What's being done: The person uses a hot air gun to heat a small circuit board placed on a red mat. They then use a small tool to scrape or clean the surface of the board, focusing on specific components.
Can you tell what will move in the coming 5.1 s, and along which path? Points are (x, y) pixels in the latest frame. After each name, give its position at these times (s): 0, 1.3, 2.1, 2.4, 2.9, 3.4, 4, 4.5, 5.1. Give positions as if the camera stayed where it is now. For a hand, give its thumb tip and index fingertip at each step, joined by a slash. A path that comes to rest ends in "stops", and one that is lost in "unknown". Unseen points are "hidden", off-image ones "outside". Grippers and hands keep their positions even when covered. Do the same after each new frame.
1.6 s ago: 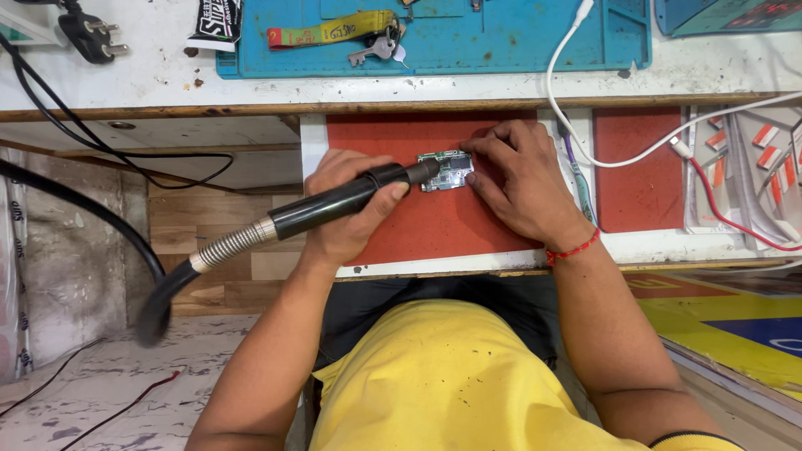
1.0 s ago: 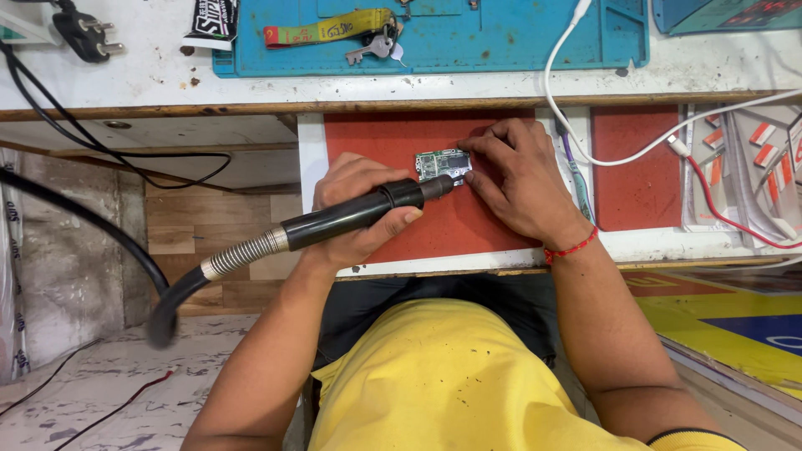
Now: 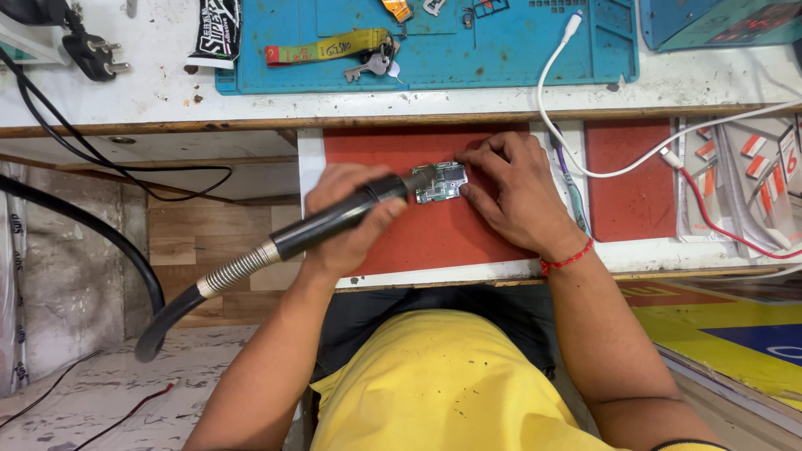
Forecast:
black hot air gun: (338, 215) (342, 216) (336, 218) (347, 230) (341, 227) (337, 230) (329, 196) (335, 210) (314, 231)
small green circuit board: (441, 182) (441, 185) (441, 180) (441, 181) (444, 181) (439, 183) (456, 187) (442, 191) (430, 187)
left hand: (405, 209)/(388, 177) (405, 211)/(394, 179) (398, 210)/(393, 191) (412, 232)/(402, 203) (404, 224)/(398, 193) (401, 221)/(385, 190) (340, 199)/(330, 176) (353, 211)/(346, 186) (380, 217)/(368, 187)
right hand: (466, 190)/(461, 158) (465, 194)/(459, 162) (470, 190)/(461, 153) (471, 186)/(457, 157) (473, 191)/(457, 156) (451, 209)/(450, 163) (459, 210)/(466, 168) (454, 213)/(461, 169) (453, 203)/(444, 163)

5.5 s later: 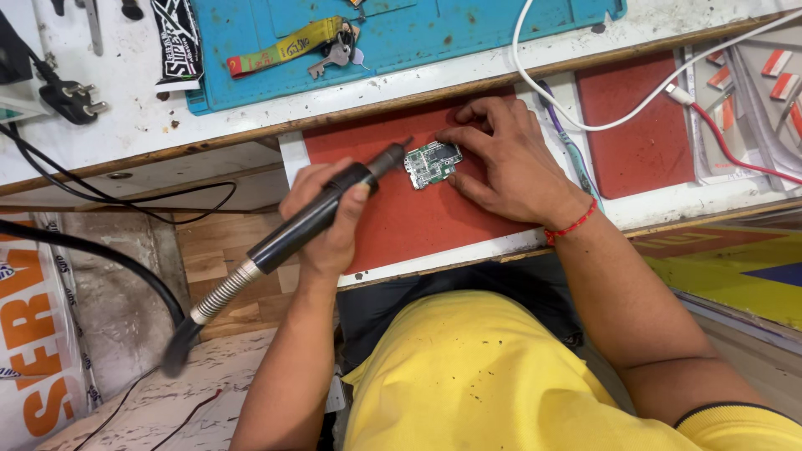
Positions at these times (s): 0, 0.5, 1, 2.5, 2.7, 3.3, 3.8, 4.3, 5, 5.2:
black hot air gun: (313, 219) (307, 220) (300, 221) (314, 222) (307, 216) (326, 232) (311, 231) (310, 224) (319, 233) (311, 227)
left hand: (370, 196)/(361, 173) (362, 192)/(349, 173) (355, 192)/(343, 173) (379, 200)/(362, 175) (370, 195)/(356, 170) (379, 208)/(370, 181) (359, 201)/(356, 181) (360, 193)/(350, 171) (370, 206)/(371, 190) (367, 203)/(361, 181)

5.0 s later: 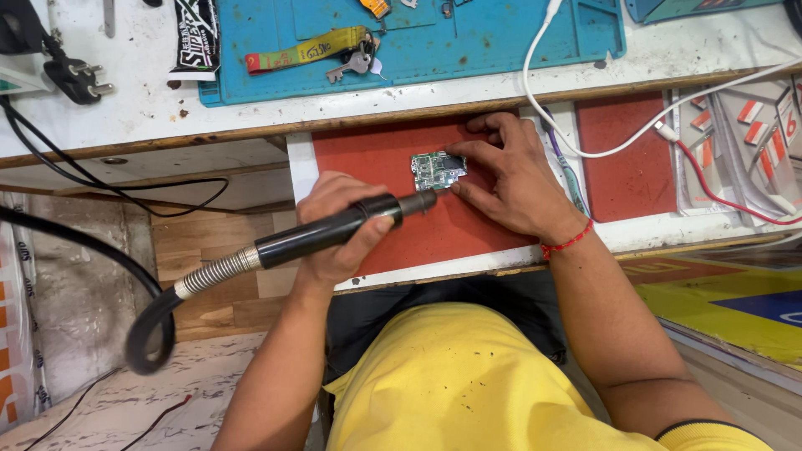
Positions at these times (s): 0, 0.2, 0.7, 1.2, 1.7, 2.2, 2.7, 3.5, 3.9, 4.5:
black hot air gun: (328, 232) (322, 226) (324, 228) (333, 228) (339, 231) (337, 230) (347, 232) (324, 233) (304, 221) (321, 227)
left hand: (383, 209)/(382, 193) (382, 206)/(373, 184) (383, 205)/(372, 181) (392, 212)/(378, 185) (401, 216)/(387, 184) (398, 221)/(384, 183) (410, 227)/(392, 185) (382, 214)/(373, 187) (366, 195)/(356, 172) (379, 202)/(374, 186)
right hand: (458, 187)/(452, 150) (459, 187)/(453, 149) (465, 184)/(454, 148) (466, 184)/(458, 141) (464, 175)/(453, 147) (460, 180)/(452, 143) (459, 180)/(450, 150) (459, 178)/(451, 146) (464, 171)/(452, 142) (449, 188)/(444, 144)

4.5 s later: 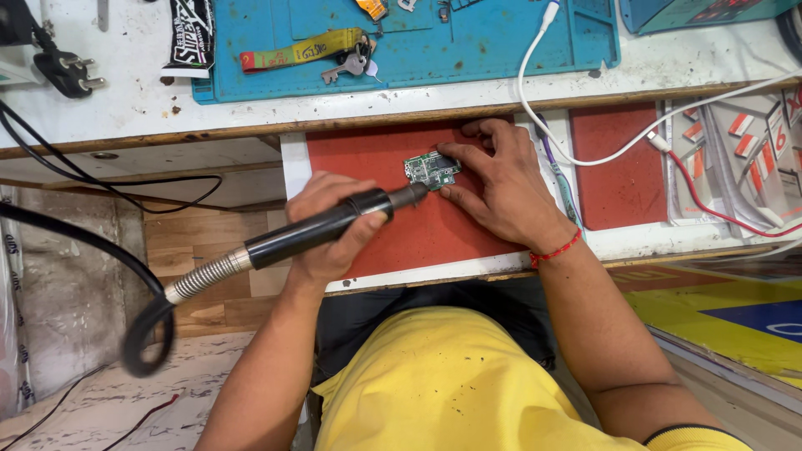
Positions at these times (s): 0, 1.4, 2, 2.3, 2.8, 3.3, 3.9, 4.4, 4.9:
small green circuit board: (431, 169) (431, 172) (430, 175) (431, 169) (429, 172) (424, 173) (422, 182) stops
left hand: (377, 205)/(372, 189) (376, 207)/(370, 188) (371, 210)/(359, 184) (376, 205)/(363, 184) (378, 216)/(367, 192) (384, 222)/(373, 186) (384, 204)/(367, 175) (387, 209)/(371, 178) (390, 209)/(371, 177)
right hand: (446, 193)/(443, 149) (446, 191)/(442, 148) (447, 192)/(445, 149) (451, 191)/(446, 149) (459, 180)/(455, 145) (454, 180)/(448, 149) (452, 188)/(447, 158) stops

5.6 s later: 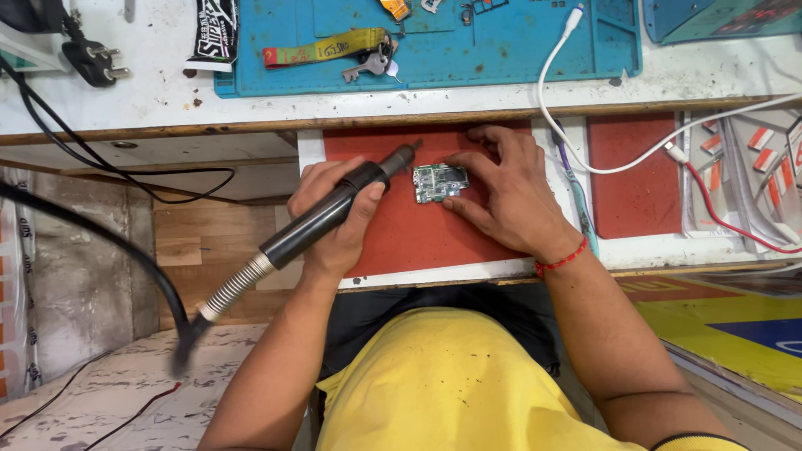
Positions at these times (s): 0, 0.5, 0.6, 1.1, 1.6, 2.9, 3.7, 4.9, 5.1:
black hot air gun: (325, 214) (326, 215) (339, 226) (337, 235) (341, 235) (335, 221) (332, 216) (321, 215) (331, 217)
left hand: (388, 194)/(370, 171) (394, 203)/(377, 178) (398, 213)/(384, 183) (399, 221)/(387, 188) (403, 221)/(387, 191) (399, 206)/(381, 176) (401, 209)/(388, 184) (389, 201)/(375, 177) (392, 201)/(377, 180)
right hand: (447, 203)/(451, 160) (455, 200)/(455, 156) (454, 201)/(456, 156) (459, 198)/(459, 154) (467, 191)/(468, 146) (463, 196)/(452, 166) (460, 191)/(453, 163) unknown

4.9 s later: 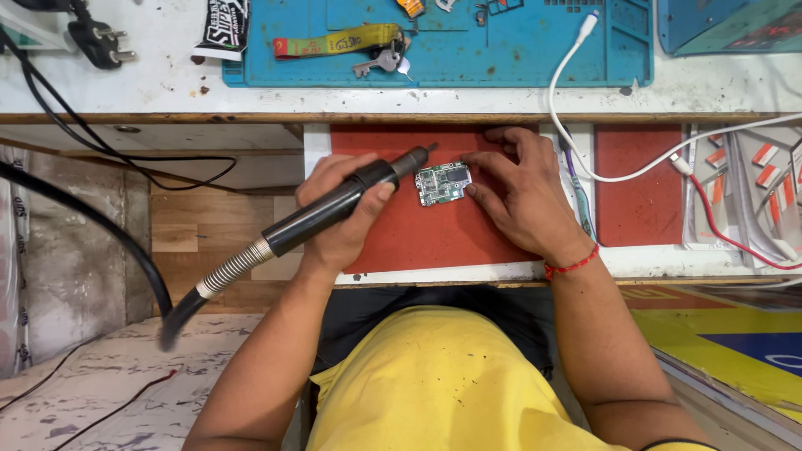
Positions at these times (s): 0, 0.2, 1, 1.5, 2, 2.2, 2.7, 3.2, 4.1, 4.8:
black hot air gun: (330, 208) (339, 210) (338, 223) (331, 215) (337, 218) (317, 211) (316, 217) (378, 217) outside hidden
left hand: (399, 197)/(385, 172) (402, 197)/(386, 175) (409, 223)/(400, 198) (398, 203)/(394, 185) (401, 214)/(395, 185) (382, 195)/(377, 176) (380, 202)/(373, 183) (338, 232)/(338, 179) outside (448, 217)/(425, 167)

